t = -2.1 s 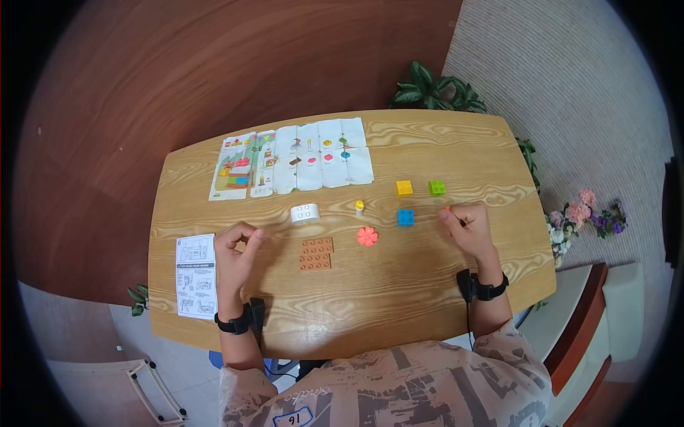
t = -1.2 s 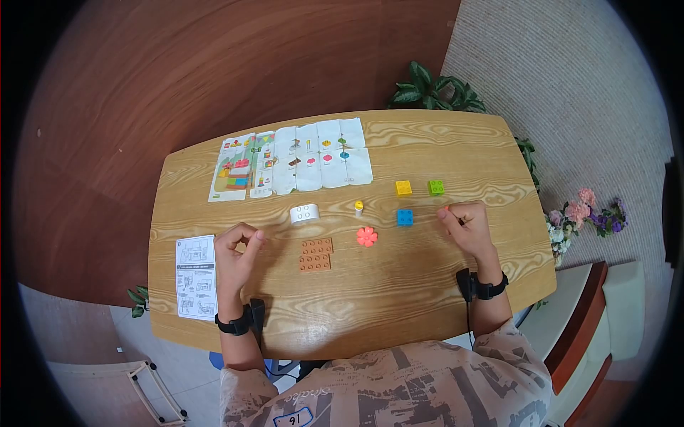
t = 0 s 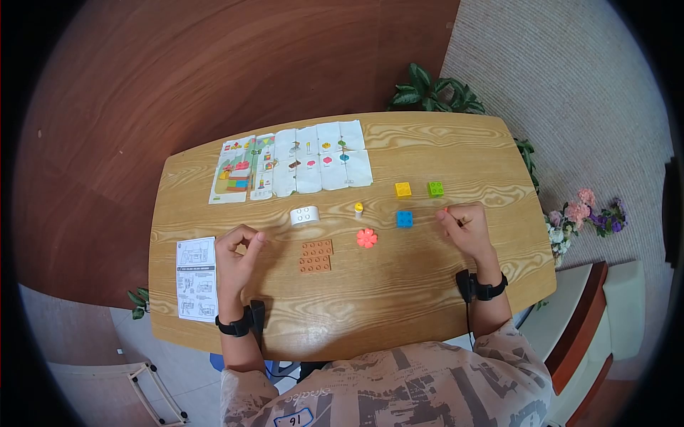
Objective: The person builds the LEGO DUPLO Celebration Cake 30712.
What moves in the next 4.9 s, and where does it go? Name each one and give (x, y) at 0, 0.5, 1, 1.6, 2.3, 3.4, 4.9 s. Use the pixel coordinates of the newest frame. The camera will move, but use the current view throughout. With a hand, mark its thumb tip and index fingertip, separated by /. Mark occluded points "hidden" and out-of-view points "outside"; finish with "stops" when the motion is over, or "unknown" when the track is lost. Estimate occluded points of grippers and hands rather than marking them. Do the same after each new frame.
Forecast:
left hand: (261, 233)/(259, 243) (262, 233)/(259, 243) (262, 234)/(260, 243) (263, 234)/(261, 243) (264, 234)/(263, 243) (267, 234)/(266, 243) (280, 241)/(274, 245)

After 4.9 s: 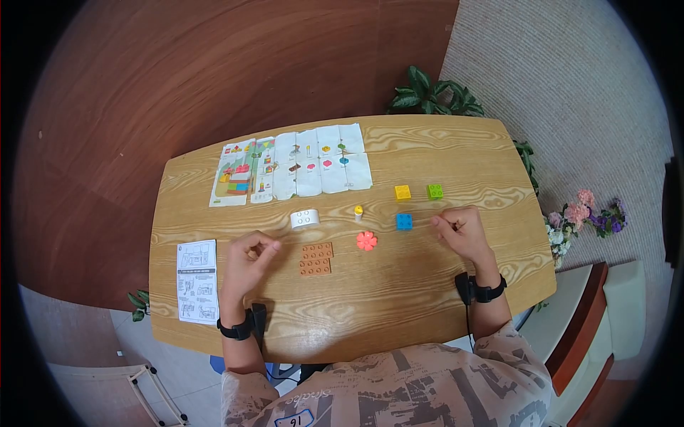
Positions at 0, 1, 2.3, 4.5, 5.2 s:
brown 2x4 DUPLO plate: (315, 267) (317, 271) (338, 271) (346, 276) (347, 275)
coral 2x2 DUPLO brick: hidden hidden (442, 221) (417, 234) (412, 230)
left hand: (280, 244)/(275, 248) (312, 285)/(304, 270) (332, 284)/(328, 265) (342, 286)/(336, 268) (342, 285)/(336, 268)
right hand: (429, 218)/(443, 235) (426, 222)/(437, 227) (431, 228)/(438, 220) (414, 245)/(408, 219) (408, 243)/(400, 219)

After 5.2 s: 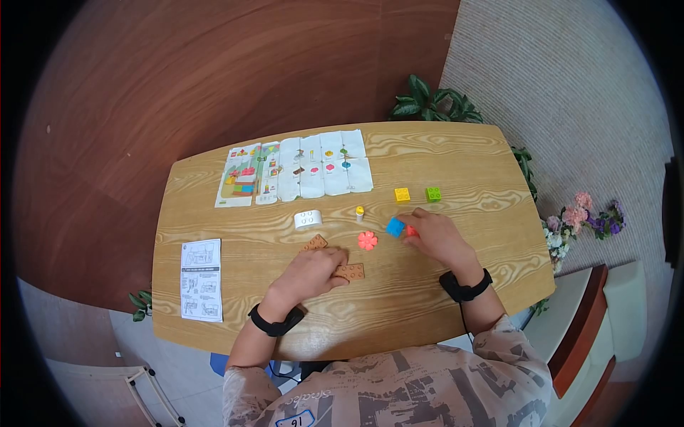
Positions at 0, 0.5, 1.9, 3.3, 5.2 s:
coral 2x2 DUPLO brick: (411, 231) (413, 230) hidden (425, 232) (409, 239)
right hand: (407, 243)/(400, 219) (413, 241)/(405, 223) (400, 236)/(397, 222) (465, 246)/(470, 213) (405, 249)/(393, 222)

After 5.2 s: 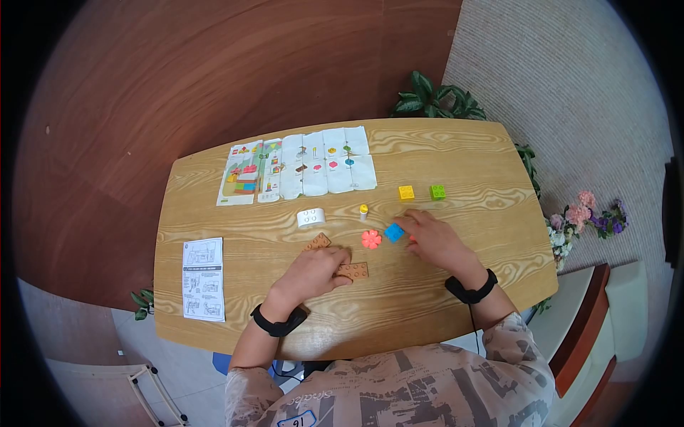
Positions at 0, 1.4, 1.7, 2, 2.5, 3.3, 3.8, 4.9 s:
blue 2x2 DUPLO brick: (393, 233) (395, 238) (393, 238) (392, 238) (376, 251) (352, 269) (347, 272) (346, 271)
coral 2x2 DUPLO brick: (414, 238) (409, 237) (408, 236) (405, 236) (390, 251) hidden hidden (358, 273)
right hand: (409, 248)/(397, 221) (413, 238)/(397, 228) (408, 243)/(397, 228) (403, 245)/(397, 232) (389, 257)/(384, 245) (369, 269)/(364, 263) (361, 276)/(360, 267) (356, 279)/(363, 270)

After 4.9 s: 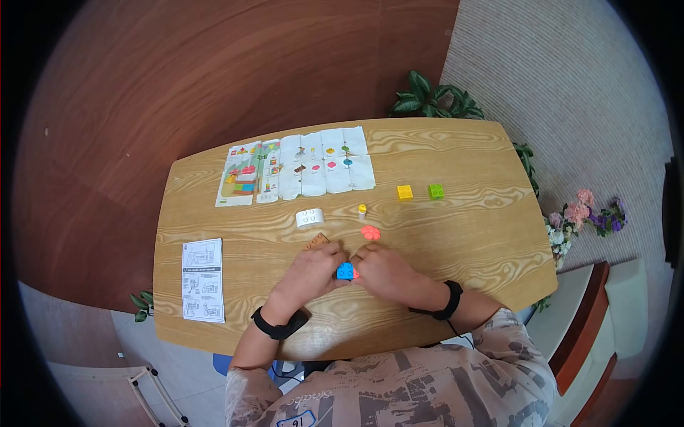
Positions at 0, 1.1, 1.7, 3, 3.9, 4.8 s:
left hand: (352, 280)/(343, 264) (347, 281)/(347, 263) (346, 279)/(346, 263) (351, 280)/(349, 266) (355, 284)/(356, 265) (357, 283)/(357, 265)

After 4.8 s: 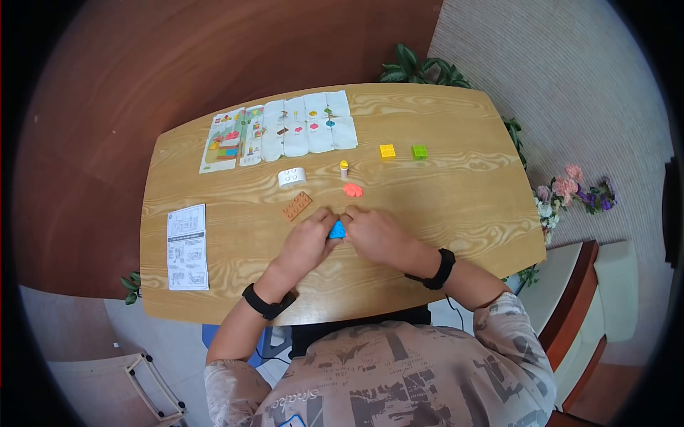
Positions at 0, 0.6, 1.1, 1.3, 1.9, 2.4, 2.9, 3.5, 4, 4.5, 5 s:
brown 2x4 DUPLO plate: (297, 205) (297, 205) (297, 205) (297, 205) (297, 205) (302, 201) (300, 204) (351, 227) (342, 232) stops
left hand: (340, 241)/(340, 222) (338, 245)/(338, 226) (337, 243)/(338, 226) (338, 247)/(339, 220) (304, 214)/(294, 177) (310, 203)/(300, 174) (299, 214)/(288, 190) (352, 237)/(346, 219) (339, 243)/(338, 220) (339, 243)/(334, 227) (318, 211)/(307, 178)
right hand: (349, 237)/(350, 229) (349, 236)/(350, 227) (349, 240)/(353, 228) (349, 240)/(348, 226) (353, 231)/(353, 205) (351, 227)/(352, 206) (350, 227)/(349, 205) (359, 238)/(356, 217) (355, 238)/(356, 226) stops

